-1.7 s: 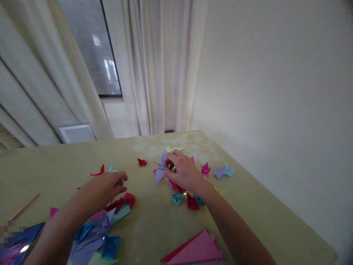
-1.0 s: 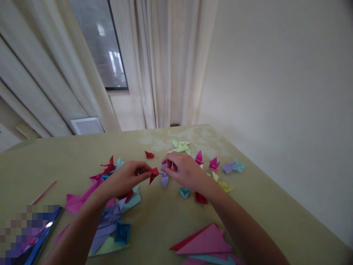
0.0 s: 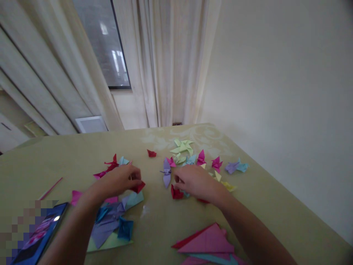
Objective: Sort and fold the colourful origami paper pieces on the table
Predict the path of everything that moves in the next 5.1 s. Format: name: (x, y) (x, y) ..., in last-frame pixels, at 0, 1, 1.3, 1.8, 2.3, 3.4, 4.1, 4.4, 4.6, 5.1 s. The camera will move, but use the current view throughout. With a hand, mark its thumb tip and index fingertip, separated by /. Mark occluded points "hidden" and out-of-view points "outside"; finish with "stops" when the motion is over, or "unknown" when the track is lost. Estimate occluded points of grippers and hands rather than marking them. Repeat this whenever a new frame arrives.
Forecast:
small red origami piece: (138, 186) (215, 159) (228, 196) (228, 198) (228, 203) stops
light pink paper crane: hidden (124, 173) (141, 164) (169, 172) (181, 162) (171, 169) (173, 173) (171, 170) stops
blue paper crane: hidden (117, 175) (132, 174) (157, 182) (140, 190) hidden hidden (138, 200) stops
left hand: (142, 182)/(139, 186) (120, 178)/(117, 178) (137, 172)/(137, 169) (164, 175)/(167, 170) (145, 190)/(150, 177) (165, 170)/(167, 170) (165, 170)/(166, 172) (160, 166)/(164, 167) (158, 166)/(160, 165) (156, 165)/(156, 164)
right hand: (175, 186)/(177, 185) (221, 160)/(220, 162) (236, 196)/(236, 200) (166, 173)/(166, 164) (180, 163)/(178, 160) (167, 180)/(169, 158) (170, 170)/(170, 168) (175, 164)/(176, 166) (177, 163)/(177, 164) (181, 162)/(180, 162)

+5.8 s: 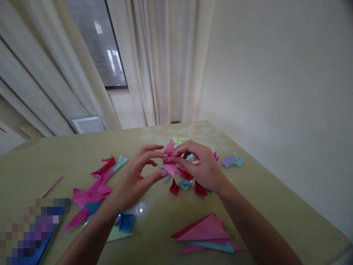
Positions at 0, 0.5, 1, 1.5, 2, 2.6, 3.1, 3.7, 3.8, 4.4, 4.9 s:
light pink paper crane: (170, 158) (171, 158) (237, 161) (227, 169) stops
blue paper crane: (137, 192) (137, 192) (137, 192) (137, 192) (137, 192) (137, 192) (137, 192) (137, 192) (137, 192) (142, 176) (156, 165)
pink paper airplane: (136, 165) (136, 165) (136, 165) (126, 178) (135, 177) (165, 158) (159, 167) (158, 179) (159, 179) (190, 229) (200, 224)
left hand: (167, 169)/(169, 158) (163, 163)/(159, 152) (126, 175)/(129, 175) (132, 175)/(132, 173) (132, 177)/(132, 178) (162, 165)/(161, 164) (166, 168)/(168, 167) (155, 168)/(156, 170) (155, 168)/(158, 171) (138, 177)/(138, 179) (139, 172)/(140, 166)
right hand: (172, 158)/(172, 158) (175, 156)/(177, 139) (235, 163)/(232, 162) (220, 158)/(214, 151) (177, 154)/(176, 151) (167, 157)/(166, 156) (169, 162)/(161, 155) (161, 188)/(155, 172) (169, 180)/(162, 174) (201, 225)/(195, 220) (161, 183)/(160, 178)

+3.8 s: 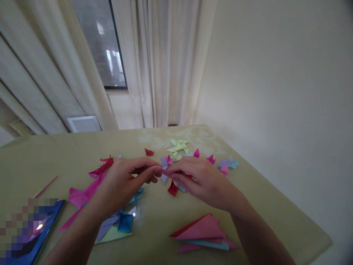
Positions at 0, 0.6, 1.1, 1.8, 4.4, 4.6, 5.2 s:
lavender paper crane: (164, 169) (164, 169) (164, 169) (166, 158) (161, 160) stops
blue paper crane: (138, 193) (140, 176) (155, 166) (155, 168) stops
pink paper airplane: (170, 173) (189, 227) (198, 227) stops
light blue paper airplane: (131, 196) (131, 196) (131, 196) (135, 194) (158, 178) (159, 179) (197, 211)
left hand: (158, 167)/(160, 170) (137, 177)/(136, 179) (138, 172)/(139, 167) (137, 186)/(136, 185) (161, 173)/(159, 173) (163, 174)/(165, 163) (114, 171)/(111, 159)
right hand: (172, 178)/(165, 173) (198, 224)/(193, 220) (159, 183)/(159, 178) (165, 162)/(163, 159) (199, 173)/(184, 168) (180, 177)/(163, 175) (203, 202)/(205, 202)

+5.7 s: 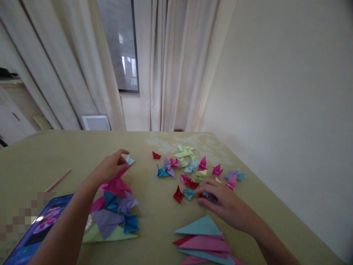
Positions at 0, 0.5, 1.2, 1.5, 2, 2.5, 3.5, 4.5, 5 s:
magenta paper pinwheel: (115, 187) (142, 185) (156, 201) (156, 201) (156, 201) (156, 201) (156, 201) (158, 183) (195, 150)
magenta paper crane: hidden hidden (175, 167) (174, 165) (174, 164) (177, 164) (178, 168) (184, 181) (184, 181)
left hand: (129, 164)/(131, 156) (142, 159)/(141, 155) (175, 174)/(179, 163) (175, 173)/(177, 160) (178, 177)/(177, 158) (173, 168)/(175, 164) (169, 169)/(172, 167) (161, 183)/(156, 184) (133, 166)/(131, 157)
right hand: (198, 200)/(195, 198) (171, 182)/(170, 177) (174, 170)/(174, 160) (175, 169)/(176, 165) (179, 166)/(181, 164) (182, 165)/(181, 165) (184, 171)/(180, 171) (173, 184)/(172, 174) (201, 150)/(198, 150)

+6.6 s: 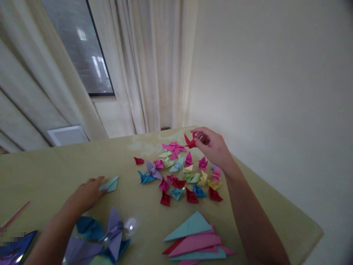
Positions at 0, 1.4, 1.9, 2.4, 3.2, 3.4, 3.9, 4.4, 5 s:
red paper crane: (190, 142) (208, 158) stops
light blue paper airplane: (110, 185) (150, 182) (188, 207) (187, 230) (198, 230) stops
lavender paper crane: (115, 232) (115, 232) (115, 232) (115, 232) (147, 189) (153, 155) stops
blue paper crane: (90, 228) (90, 228) (90, 228) (90, 228) (90, 228) (90, 228) (94, 231) (153, 190) (150, 176)
left hand: (105, 187)/(104, 180) (160, 188)/(158, 173) (178, 209)/(179, 221) (114, 208)/(114, 210) (140, 189)/(142, 185) (107, 211)/(107, 193) (107, 211)/(109, 205) (149, 179)/(149, 164) (136, 204)/(140, 187)
right hand: (196, 139)/(190, 133) (155, 179)/(148, 163) outside/(173, 208) (199, 238)/(198, 235) (149, 185)/(148, 188) (156, 154)/(153, 155) (155, 151)/(153, 149) (157, 184)/(144, 180) (154, 178)/(153, 177)

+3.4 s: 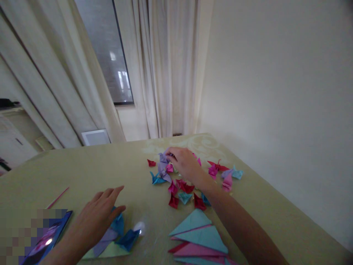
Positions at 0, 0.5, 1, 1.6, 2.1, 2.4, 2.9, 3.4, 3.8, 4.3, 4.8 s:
blue paper crane: (117, 223) (114, 214) (163, 182) (160, 175) (164, 182) stops
small blue origami piece: (129, 239) (129, 239) (129, 239) (129, 239) (129, 239) (133, 245) (158, 190) (175, 188) (178, 187) stops
lavender paper airplane: (105, 242) (105, 242) (105, 242) (105, 242) (105, 242) (105, 242) (105, 242) (103, 235) (129, 214) (154, 182) (185, 141)
pale green paper airplane: (113, 251) (113, 251) (113, 251) (113, 251) (113, 251) (113, 251) (113, 251) (113, 251) (136, 217) (140, 199) (147, 197)
left hand: (123, 204)/(124, 188) (123, 204)/(125, 199) (160, 177)/(160, 165) (147, 200)/(152, 186) (137, 219)/(143, 222) (138, 251)/(144, 238) (157, 190)/(155, 197) (86, 248)/(104, 224) (126, 215)/(126, 211) (158, 180)/(160, 181) (140, 205)/(141, 198)
right hand: (167, 157)/(164, 158) (166, 155)/(164, 152) (167, 183)/(156, 178) (164, 178)/(164, 177) (170, 171)/(168, 171) (167, 174)/(166, 175) (154, 194)/(158, 188) (176, 191)/(173, 191) (179, 181)/(177, 180) (161, 187)/(161, 182) (199, 145)/(198, 147)

